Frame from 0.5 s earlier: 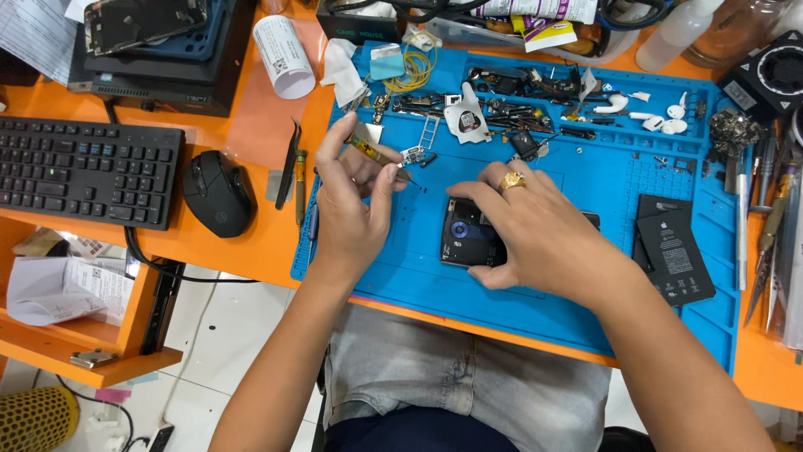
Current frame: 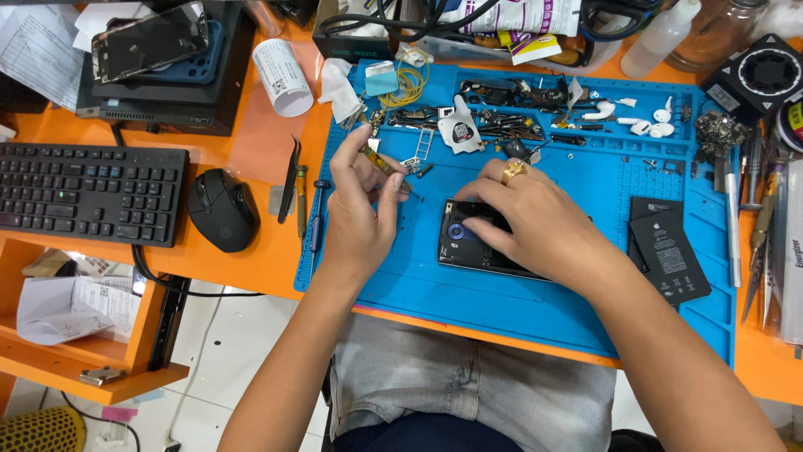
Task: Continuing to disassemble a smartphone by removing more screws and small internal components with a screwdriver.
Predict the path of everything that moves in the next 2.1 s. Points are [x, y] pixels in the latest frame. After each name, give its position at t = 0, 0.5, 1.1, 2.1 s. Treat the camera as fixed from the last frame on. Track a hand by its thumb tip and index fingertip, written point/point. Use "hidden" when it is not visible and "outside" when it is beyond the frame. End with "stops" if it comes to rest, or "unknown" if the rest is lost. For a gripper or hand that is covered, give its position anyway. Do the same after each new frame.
yellow precision screwdriver: [381, 164] [413, 171] [406, 181] [405, 187]
left hand: [398, 175]/[367, 129] [431, 179]/[382, 132] [418, 179]/[372, 144] [421, 188]/[371, 153]
right hand: [466, 224]/[457, 200] [465, 220]/[464, 204] [454, 224]/[472, 218] [452, 224]/[476, 221]

